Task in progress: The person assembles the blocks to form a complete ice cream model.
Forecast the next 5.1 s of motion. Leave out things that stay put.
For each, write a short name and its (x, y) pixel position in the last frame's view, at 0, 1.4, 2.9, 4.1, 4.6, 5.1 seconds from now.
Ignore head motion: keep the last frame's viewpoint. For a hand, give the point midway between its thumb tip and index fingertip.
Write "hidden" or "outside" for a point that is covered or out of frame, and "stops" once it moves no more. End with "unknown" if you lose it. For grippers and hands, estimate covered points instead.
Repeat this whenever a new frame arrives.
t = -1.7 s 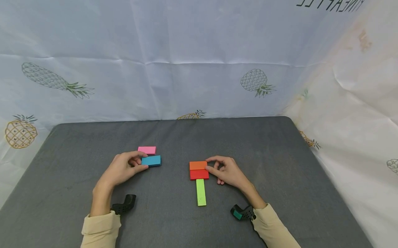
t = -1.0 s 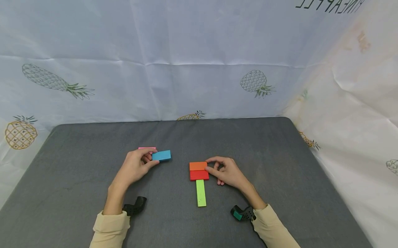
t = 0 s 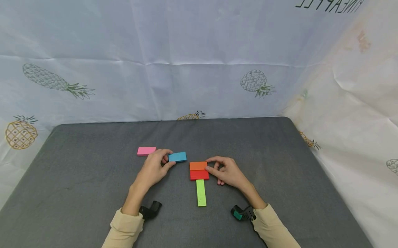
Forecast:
blue rectangular block: (177, 157) (183, 158) (188, 158) (194, 158) stops
left hand: (172, 160) (177, 161) (183, 161) (186, 160) stops

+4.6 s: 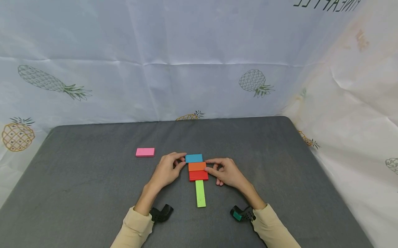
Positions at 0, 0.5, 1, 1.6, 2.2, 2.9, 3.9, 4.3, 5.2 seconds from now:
right hand: (204, 168) (205, 168) (204, 168) (205, 168) (204, 168) (205, 168) (204, 159) (203, 160) unknown

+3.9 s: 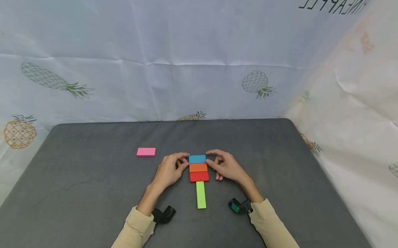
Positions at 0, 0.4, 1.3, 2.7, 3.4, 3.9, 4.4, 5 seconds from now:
left hand: (188, 162) (189, 161) (188, 161) (148, 148) (138, 150) (139, 152) (140, 154) (141, 155)

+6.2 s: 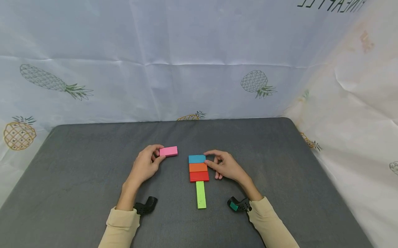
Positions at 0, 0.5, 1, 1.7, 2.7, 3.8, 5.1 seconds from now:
pink rectangular block: (169, 152) (177, 150) (181, 151) (186, 151) (190, 151) (196, 151) (196, 151)
left hand: (162, 154) (171, 154) (175, 153) (181, 153) (181, 153) (187, 153) (187, 153)

